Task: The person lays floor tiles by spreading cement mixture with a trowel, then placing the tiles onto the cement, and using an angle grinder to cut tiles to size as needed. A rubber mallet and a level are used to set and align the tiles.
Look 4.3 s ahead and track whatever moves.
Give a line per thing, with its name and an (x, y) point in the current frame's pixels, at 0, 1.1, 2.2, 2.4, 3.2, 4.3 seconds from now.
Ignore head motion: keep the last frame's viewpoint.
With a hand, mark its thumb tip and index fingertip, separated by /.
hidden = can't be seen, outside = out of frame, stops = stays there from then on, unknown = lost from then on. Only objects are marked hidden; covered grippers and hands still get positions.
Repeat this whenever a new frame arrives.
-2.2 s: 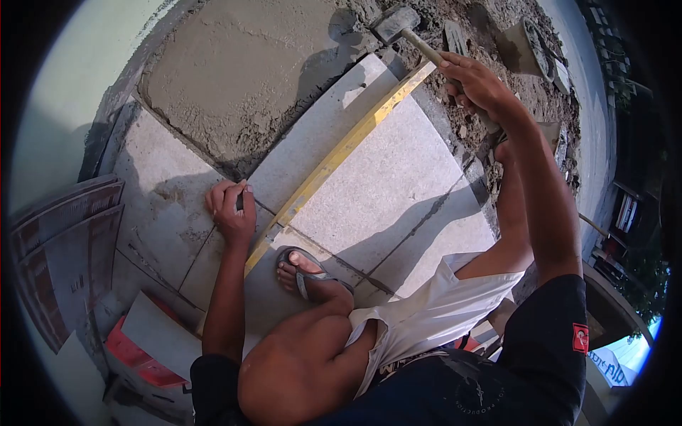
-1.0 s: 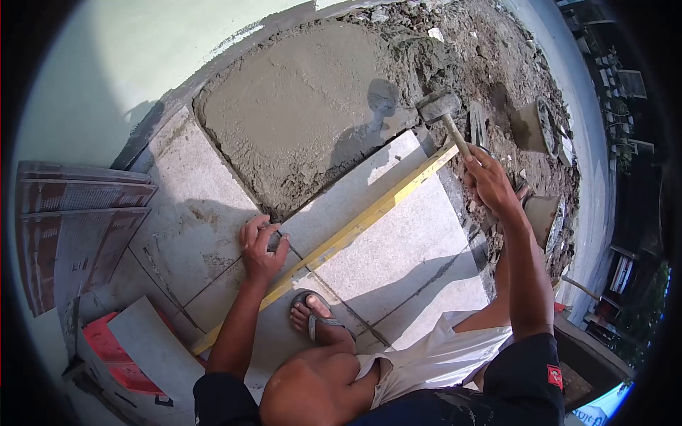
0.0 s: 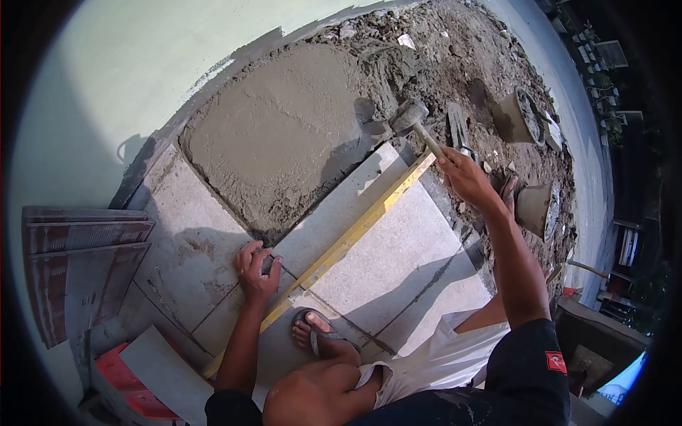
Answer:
rubber mallet: (410, 117) (397, 257) (382, 269) (371, 276) (369, 278) (362, 278)
right hand: (439, 159)/(436, 159) (396, 271)/(406, 268) (383, 291)/(389, 281) (378, 298)/(383, 288) (373, 298)/(380, 295) (372, 298)/(377, 289)

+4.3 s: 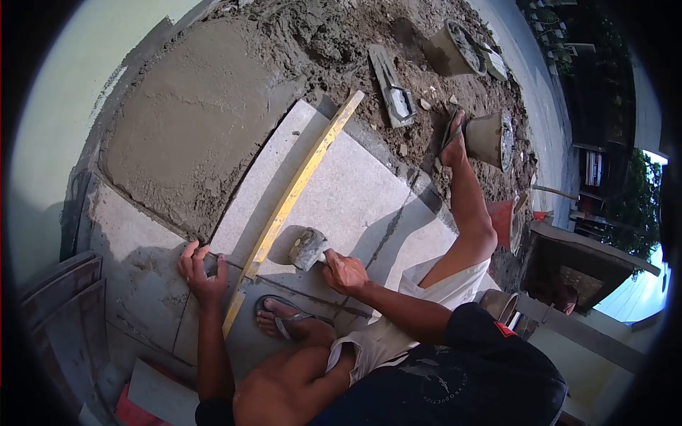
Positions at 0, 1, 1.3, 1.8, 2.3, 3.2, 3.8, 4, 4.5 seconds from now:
rubber mallet: (309, 249) (439, 173) (437, 179) (435, 174) (432, 175) (323, 208) (306, 214) (304, 223) (309, 230)
right hand: (325, 268)/(328, 258) (450, 183)/(447, 194) (445, 190)/(446, 198) (443, 186)/(445, 194) (439, 187)/(440, 193) (346, 227)/(353, 220) (327, 234)/(335, 228) (323, 245)/(331, 239) (322, 252)/(332, 238)

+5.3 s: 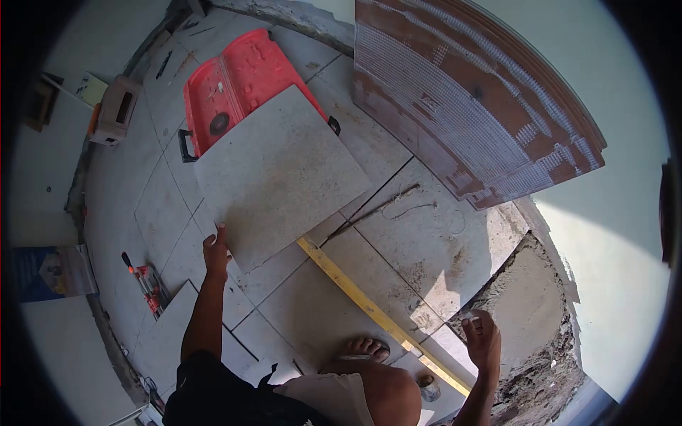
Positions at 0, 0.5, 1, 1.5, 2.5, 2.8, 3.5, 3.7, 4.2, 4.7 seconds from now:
large grey floor tile: (277, 176) (278, 176) (242, 172) (216, 171) (50, 151) (47, 201) (52, 215) (51, 205) (49, 151) (86, 75)
left hand: (221, 225)/(210, 229) (238, 227)/(240, 242) (199, 214)/(226, 229) (173, 404)/(194, 412) (55, 307)/(62, 307) unknown
right hand: (465, 322)/(473, 314) (427, 310)/(432, 304) (265, 190)/(265, 193) (165, 128)/(189, 132) unknown

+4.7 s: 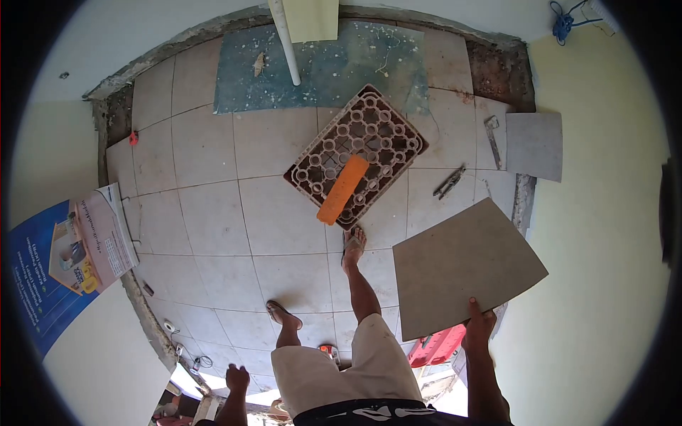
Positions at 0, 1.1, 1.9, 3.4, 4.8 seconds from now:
large grey floor tile: (467, 268) (440, 284) (452, 271) (178, 376) (247, 407)
plastic bottle crate: (357, 158) (357, 158) (355, 155) (230, 389) (242, 394)
orange paint roller sleeve: (343, 190) (260, 82) (261, 87) hidden hidden
left hand: (241, 367)/(234, 366) (256, 87)/(234, 75) (346, 190)/(341, 180) (219, 395)/(229, 393) (269, 412)/(270, 406)
right hand: (469, 302)/(471, 296) (454, 304)/(462, 302) (459, 302)/(469, 297) (180, 357)/(177, 347) (231, 410)/(229, 402)

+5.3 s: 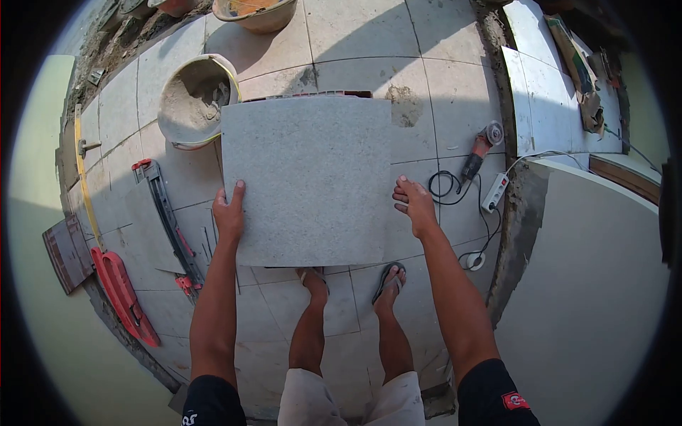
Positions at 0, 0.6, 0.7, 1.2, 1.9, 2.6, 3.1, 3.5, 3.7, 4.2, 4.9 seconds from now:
large grey floor tile: (307, 181) (322, 175) (325, 178) (323, 189) stops
red angle grinder: (481, 150) (483, 144) (483, 145) (503, 202) (443, 271) (377, 295) (368, 290) (373, 288) (368, 281) (378, 275) (375, 274)
left hand: (241, 185)/(238, 187) (254, 261)/(251, 243) (258, 266)/(255, 248) (237, 301)/(221, 291) (423, 318)/(429, 288) (356, 306)/(386, 293) (340, 294)/(373, 284) (350, 295)/(378, 280) (344, 287)/(372, 276) (352, 283)/(380, 274) (352, 282)/(381, 271)
right hand: (402, 178)/(397, 187) (461, 159)/(485, 164) (459, 161)/(485, 164) (488, 230)/(488, 212) (424, 324)/(426, 292) (373, 342)/(396, 292) (369, 335)/(382, 289) (374, 332)/(382, 284) (369, 326)/(380, 280) (375, 322)/(371, 286) (371, 319)/(383, 278)

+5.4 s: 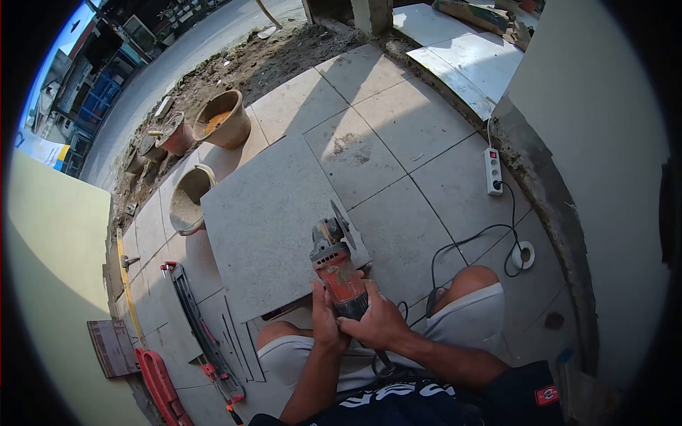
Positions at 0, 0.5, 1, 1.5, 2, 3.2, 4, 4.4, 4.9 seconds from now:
red angle grinder: (339, 268) (345, 259) (345, 256) (345, 251) (344, 252) (350, 261) (352, 265) (354, 270) (351, 264)
left hand: (312, 281)/(348, 270) (336, 277)/(349, 268) (338, 274)/(350, 267) (340, 274)/(349, 266) (337, 275)/(344, 264) (342, 274)/(349, 263) (344, 276)/(350, 267) (350, 281)/(354, 271) (357, 285)/(355, 268)
right hand: (340, 323)/(361, 286) (349, 307)/(365, 282) (351, 303)/(367, 281) (350, 299)/(365, 280) (350, 299)/(364, 279) (355, 307)/(368, 285) (359, 312)/(372, 291) (362, 317)/(375, 295) (359, 315)/(373, 290)

